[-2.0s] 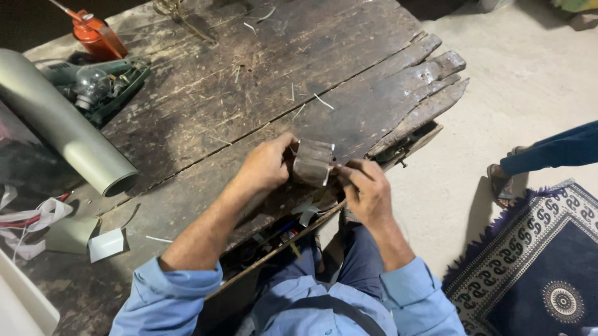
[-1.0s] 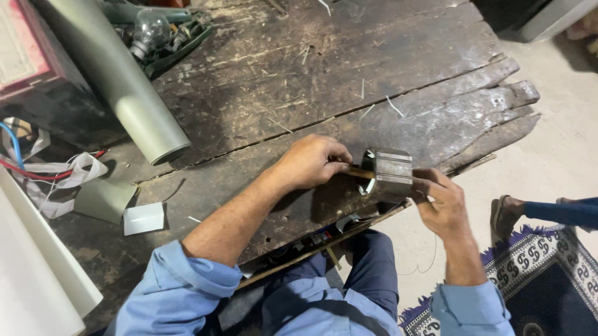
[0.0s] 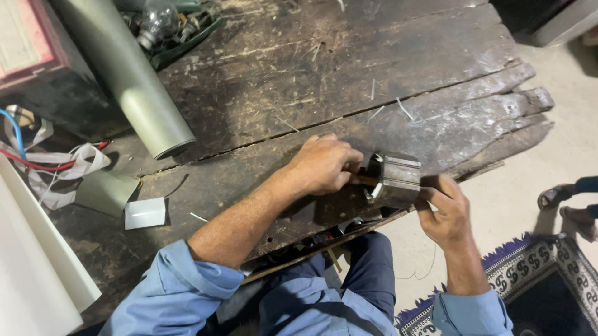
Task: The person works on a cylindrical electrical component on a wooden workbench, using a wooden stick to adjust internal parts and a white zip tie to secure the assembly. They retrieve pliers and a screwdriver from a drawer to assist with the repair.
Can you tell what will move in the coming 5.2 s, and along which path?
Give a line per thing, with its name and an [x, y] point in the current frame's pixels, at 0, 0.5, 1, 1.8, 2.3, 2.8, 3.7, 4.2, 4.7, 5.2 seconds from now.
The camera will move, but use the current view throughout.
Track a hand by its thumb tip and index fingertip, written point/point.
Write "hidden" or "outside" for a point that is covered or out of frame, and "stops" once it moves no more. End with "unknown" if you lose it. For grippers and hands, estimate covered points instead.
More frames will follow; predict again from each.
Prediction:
metal motor stator core: [397, 180] [383, 176] [380, 171] [393, 138] [395, 146] [396, 144] [394, 144] [393, 137] [388, 133] [386, 134]
wooden stick: [363, 178] [356, 174] [359, 162] [362, 143] [363, 140] [359, 136] [363, 133] [362, 122] [364, 111] [385, 122]
thin copper wire: [430, 269] hidden hidden [424, 233] [421, 230] [423, 231] [420, 226] [423, 228] [416, 224] [416, 220]
left hand: [344, 179]/[352, 170] [341, 204]/[350, 179] [360, 197]/[356, 176] [374, 159]/[370, 140] [380, 164]/[368, 116] [369, 138]/[370, 134] [387, 146]/[373, 127] [386, 130]/[365, 104] [390, 120]/[368, 95] [388, 116]/[370, 89]
right hand: [418, 196]/[418, 190] [402, 209]/[417, 180] [387, 205]/[395, 181] [399, 163]/[402, 153] [409, 156]/[402, 155] [410, 151]/[403, 148] [410, 147]/[404, 151] [456, 151]/[438, 139] [412, 130]/[411, 139] [409, 126]/[412, 130]

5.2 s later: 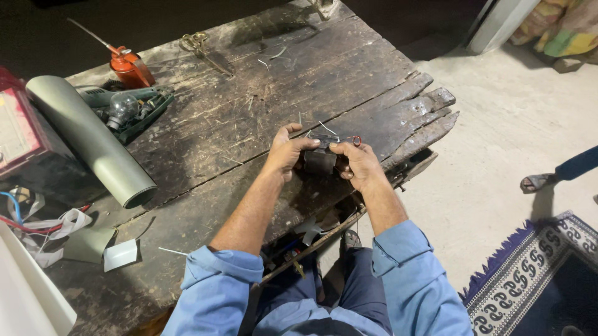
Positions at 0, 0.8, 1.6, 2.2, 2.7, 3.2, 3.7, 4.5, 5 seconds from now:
wooden stick: [315, 147] [346, 154] [346, 154] [347, 154] [296, 144] [296, 144] [296, 144] [295, 144] [300, 146]
thin copper wire: [358, 222] [358, 224] [353, 193] [356, 190] [355, 195] [355, 196] [350, 196] hidden hidden
wooden drawer: [295, 245] [295, 245] [295, 245] [295, 245] [295, 245] [295, 245] [295, 245] [295, 245] [285, 252]
left hand: [314, 142]/[301, 125] [315, 145]/[304, 125] [316, 146]/[306, 125] [316, 147]/[303, 125] [315, 147]/[298, 122] [316, 146]/[303, 126] [296, 130]/[304, 138] [281, 123]/[309, 139] [273, 252]/[267, 250]
right hand: [335, 146]/[339, 148] [351, 140]/[349, 142] [382, 176]/[371, 184] [417, 190]/[406, 195] [413, 214]/[406, 218] [374, 202]/[372, 206] [361, 221]/[360, 225] [315, 280]/[319, 274] [296, 279]/[302, 263]

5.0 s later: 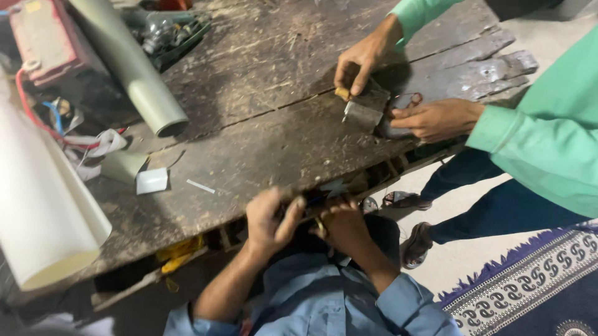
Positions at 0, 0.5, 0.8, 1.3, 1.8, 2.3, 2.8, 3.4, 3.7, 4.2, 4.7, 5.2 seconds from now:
thin copper wire: hidden hidden hidden hidden [322, 225] [303, 215] [317, 208] [358, 185] [347, 188] [338, 229] [334, 278] [342, 229]
wooden drawer: [313, 203] [314, 213] [320, 227] [323, 232] [318, 231] stops
left hand: [300, 202]/[295, 198] [272, 255]/[266, 252] [281, 276]/[278, 270] [284, 264]/[296, 258] [287, 220]/[293, 219] [299, 188]/[303, 192] [295, 178]/[299, 176] [307, 178]/[311, 163] [301, 176]/[302, 159] [324, 238]/[332, 233] [310, 288]/[320, 289] [286, 238]/[294, 239]
right hand: [316, 233]/[323, 218] [328, 230]/[329, 225] [348, 270]/[342, 262] [353, 268]/[349, 258] [344, 234]/[337, 222] [320, 269]/[313, 235] [326, 234]/[325, 230] [433, 200]/[422, 187] [397, 191]/[391, 174] [340, 241]/[330, 224] [353, 285]/[346, 267] [390, 223]/[396, 176]

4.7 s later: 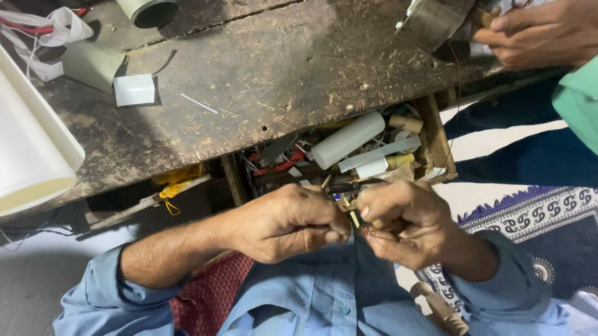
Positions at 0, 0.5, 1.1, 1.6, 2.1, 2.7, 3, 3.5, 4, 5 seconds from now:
thin copper wire: [358, 229] [363, 169] [356, 156] [349, 145] [455, 71] [455, 71] [455, 71] [455, 71] hidden hidden
long white tie strip: hidden hidden hidden hidden hidden [272, 132] [268, 186] [216, 172] [256, 9] [416, 74]
white plastic cylinder: [348, 140] [348, 140] [348, 140] [348, 140] [344, 136] [369, 141] stops
red-handled pliers: [278, 162] [278, 162] [278, 162] [278, 162] [278, 162] [271, 167] [269, 169] [306, 162] [313, 137] [313, 137]
left hand: [330, 238]/[338, 238] [294, 172]/[302, 173] [306, 172]/[316, 166] [264, 168]/[277, 153] [237, 163]/[236, 167] [262, 174]/[266, 168] [238, 174]/[259, 163] unknown
right hand: [374, 234]/[374, 217] [426, 167]/[448, 110] [412, 129]/[419, 77] [409, 135]/[401, 127] [373, 144]/[378, 117] [338, 166]/[331, 148] [285, 177]/[283, 155] [325, 163]/[320, 152] [324, 180]/[353, 108] [545, 81]/outside

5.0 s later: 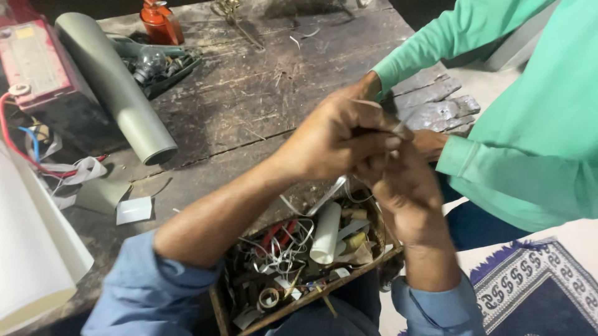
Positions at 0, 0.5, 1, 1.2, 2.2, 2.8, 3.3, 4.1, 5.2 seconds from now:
long white tie strip: [335, 189] [392, 168] [391, 170] [391, 168] [400, 181] [403, 174] [404, 173] [399, 175] [376, 163]
left hand: [396, 143]/[402, 141] [346, 127]/[347, 122] [354, 169]/[352, 165] [358, 160]/[355, 141] [366, 188]/[363, 168] [382, 174]/[372, 145] [359, 155]/[372, 157] [363, 145]/[370, 149] [368, 170]/[370, 178]
right hand: [390, 189]/[382, 130] [425, 148]/[430, 141] [417, 132]/[418, 132] [409, 126]/[409, 131] [379, 149]/[389, 125] [378, 144]/[380, 126] [377, 135]/[369, 128] [366, 131]/[366, 126] [378, 138]/[376, 130]

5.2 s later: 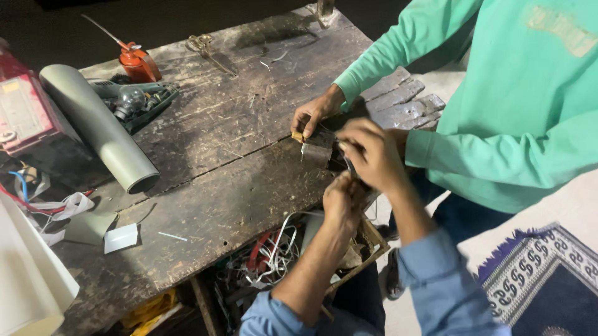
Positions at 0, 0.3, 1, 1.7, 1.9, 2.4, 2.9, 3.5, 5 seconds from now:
long white tie strip: [349, 168] [334, 159] [340, 154] [340, 168] [341, 166] [341, 164] [343, 172] [341, 168] [339, 164]
left hand: [346, 176]/[348, 184] [332, 178]/[336, 182] [322, 175]/[320, 168] [339, 193]/[343, 178] [342, 188]/[346, 173] [342, 188]/[341, 176] [345, 187]/[342, 180] [342, 179]/[340, 174] [345, 130]/[355, 125]
right hand: [344, 144]/[342, 137] [347, 166]/[345, 160] [341, 172]/[341, 167] [346, 172]/[342, 170] [351, 172]/[346, 170] [354, 171]/[349, 169] [359, 171]/[355, 170] [348, 187]/[344, 174] [337, 165]/[335, 169]

